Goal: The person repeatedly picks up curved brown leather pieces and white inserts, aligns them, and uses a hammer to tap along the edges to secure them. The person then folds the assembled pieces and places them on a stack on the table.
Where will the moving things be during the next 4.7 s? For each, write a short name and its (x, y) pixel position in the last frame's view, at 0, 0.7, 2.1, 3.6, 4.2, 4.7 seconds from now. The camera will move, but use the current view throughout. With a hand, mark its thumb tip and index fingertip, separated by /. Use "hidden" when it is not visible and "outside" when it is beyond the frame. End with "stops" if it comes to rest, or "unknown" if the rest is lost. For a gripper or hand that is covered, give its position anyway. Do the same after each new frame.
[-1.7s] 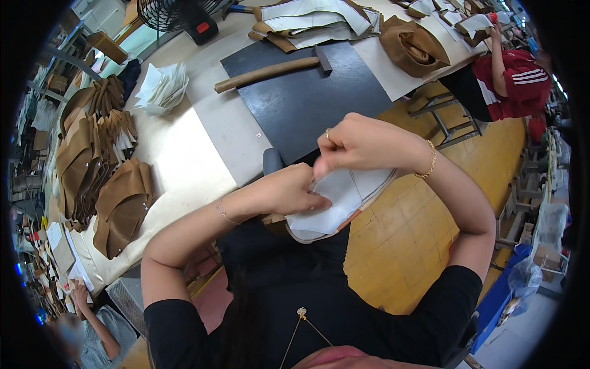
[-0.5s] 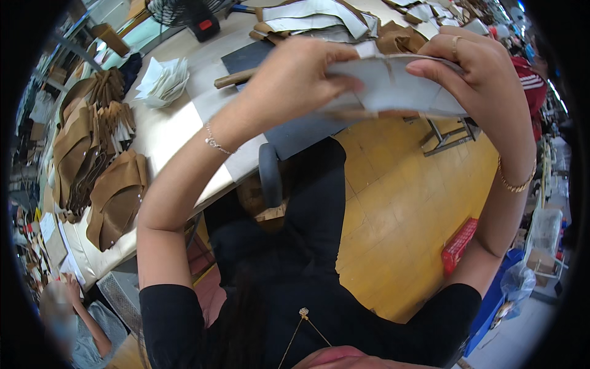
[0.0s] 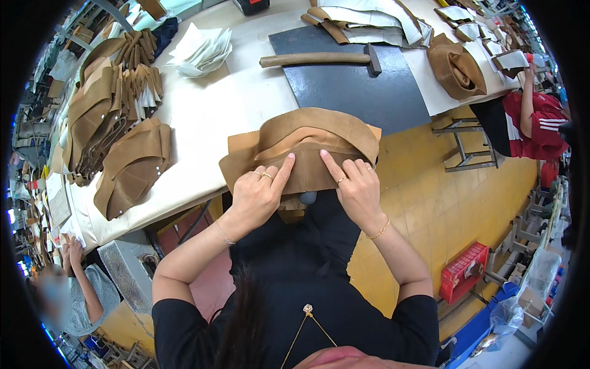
wooden-handled hammer: (327, 58) (327, 58) (375, 75) (323, 162) (346, 168) (317, 178)
left hand: (273, 181)/(290, 152) (286, 190)/(289, 148) (323, 183)/(289, 146) (327, 186)/(295, 149) stops
right hand: (345, 174)/(324, 150) (334, 180)/(320, 152) (391, 44)/(408, 43) (336, 170)/(329, 151) (328, 181)/(321, 153) (333, 186)/(319, 162)

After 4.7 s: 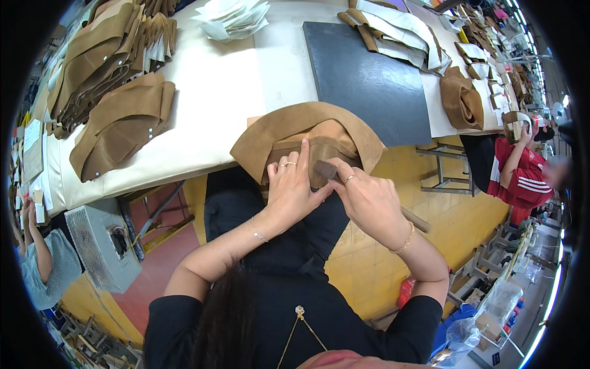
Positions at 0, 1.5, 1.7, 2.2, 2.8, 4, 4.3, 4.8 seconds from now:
wooden-handled hammer: (332, 173) (331, 205) (344, 222) (350, 186) (353, 161) (359, 182) (354, 203) (342, 193)
right hand: (341, 184)/(334, 158) (336, 204)/(332, 179) (337, 208)/(331, 183) (346, 191)/(348, 164) (350, 168)/(351, 152) (345, 187)/(352, 169) (339, 205)/(345, 178) (337, 198)/(340, 168)

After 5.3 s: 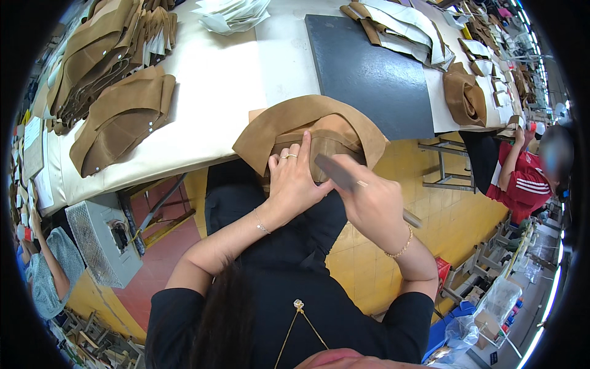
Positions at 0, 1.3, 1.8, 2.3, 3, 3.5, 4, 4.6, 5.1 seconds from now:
curved brown leather piece with white lining: (314, 135) (319, 139) (312, 139) (278, 144) (167, 165) (114, 121) stops
wooden-handled hammer: (338, 174) (392, 86) stops
small white insert: hidden hidden hidden hidden hidden hidden outside outside (62, 234)
left hand: (331, 181)/(302, 130) (307, 184)/(299, 137) (248, 155)/(261, 163) (158, 145)/(168, 129) (102, 184)/(109, 184) (86, 132)/(82, 126) outside outside (64, 232)/(61, 231)
right hand: (334, 180)/(334, 156) (316, 199)/(327, 163) (374, 155)/(352, 151) (425, 166)/(409, 143) (272, 139)/(263, 137) (206, 116)/(206, 113) (259, 135)/(259, 126) (264, 128)/(262, 123) (263, 131)/(262, 125)

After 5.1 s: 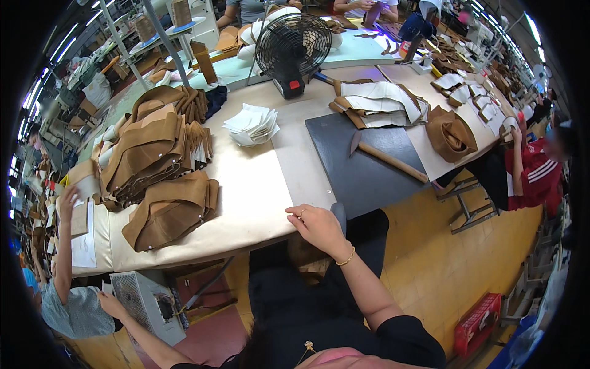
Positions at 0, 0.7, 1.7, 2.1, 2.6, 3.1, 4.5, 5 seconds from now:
wooden-handled hammer: (387, 159) (387, 159) (387, 159) (387, 159) (385, 166) (374, 224) (416, 194) (409, 193)
small white insert: (107, 289) (120, 286) hidden hidden hidden (131, 282) stops
curved brown leather piece with white lining: (381, 96) (381, 96) (368, 95) (379, 97) (445, 66) (374, 156) (346, 183) (352, 186)
left hand: (105, 292)/(101, 290) (116, 288)/(111, 287) (334, 84)/(318, 92) (347, 72)/(340, 74) (451, 21)/(452, 21) (337, 125)/(328, 117) (395, 176)/(393, 174) (390, 174)/(392, 171)
right hand: (290, 217)/(289, 213) (289, 217)/(287, 213) (351, 158)/(363, 143) (352, 159)/(363, 144) (353, 159)/(364, 152) (377, 228)/(376, 232) (418, 183)/(424, 166) (412, 183)/(418, 167)

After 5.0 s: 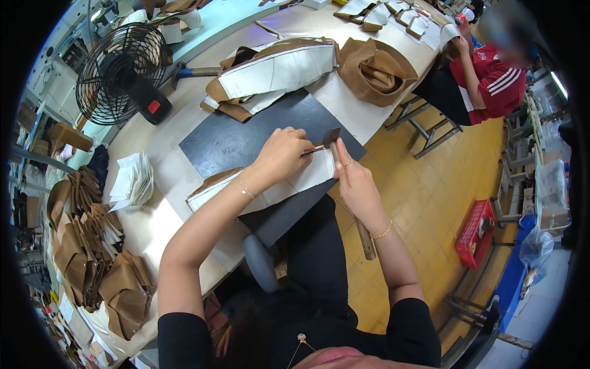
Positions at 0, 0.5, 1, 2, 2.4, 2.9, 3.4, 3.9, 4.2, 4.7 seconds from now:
wooden-handled hammer: (341, 175) (340, 172) (325, 176) (310, 175) (308, 175) (307, 178) (321, 173) (314, 176) (306, 180) (301, 184)
curved brown leather piece with white lining: (272, 184) (271, 186) (273, 185) (269, 187) (270, 186) (279, 184) (290, 182) (292, 181) (288, 186) (284, 187)
left hand: (309, 158)/(312, 151) (301, 159)/(304, 154) (295, 159)/(296, 156) (284, 169)/(283, 160) (277, 173)/(274, 164) (285, 163)/(285, 159) (290, 165)/(289, 157) (286, 169)/(285, 162) (282, 169)/(281, 165) (276, 175)/(274, 169)
right hand: (339, 164)/(342, 138) (333, 165)/(338, 136) (322, 172)/(324, 145) (305, 177)/(311, 142) (305, 174)/(310, 141) (307, 179)/(309, 147) (319, 171)/(322, 140) (308, 179)/(312, 145) (301, 186)/(305, 153) (296, 188)/(300, 156)

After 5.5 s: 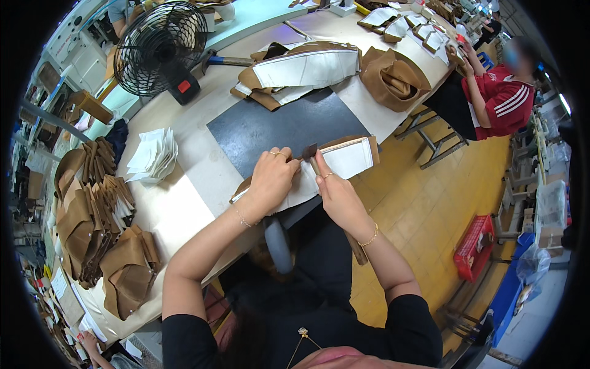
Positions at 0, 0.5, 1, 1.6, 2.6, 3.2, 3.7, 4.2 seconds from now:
wooden-handled hammer: (319, 177) (317, 172) (309, 184) (304, 186) (312, 186) (302, 183) (294, 191) (291, 194)
curved brown leather piece with white lining: (304, 177) (303, 177) (301, 179) (298, 182) (326, 172) (321, 173) (318, 174) (316, 175)
left hand: (294, 170)/(294, 168) (290, 174)/(290, 167) (285, 178)/(282, 170) (276, 184)/(276, 179) (282, 177)/(284, 171) (276, 186)/(276, 178) (269, 189)/(270, 184) (263, 195)/(261, 190)
right hand: (318, 179)/(319, 148) (313, 177)/(319, 143) (307, 187)/(311, 156) (302, 190)/(305, 157) (310, 189)/(312, 159) (298, 193)/(300, 160) (295, 200)/(293, 168) (290, 200)/(286, 168)

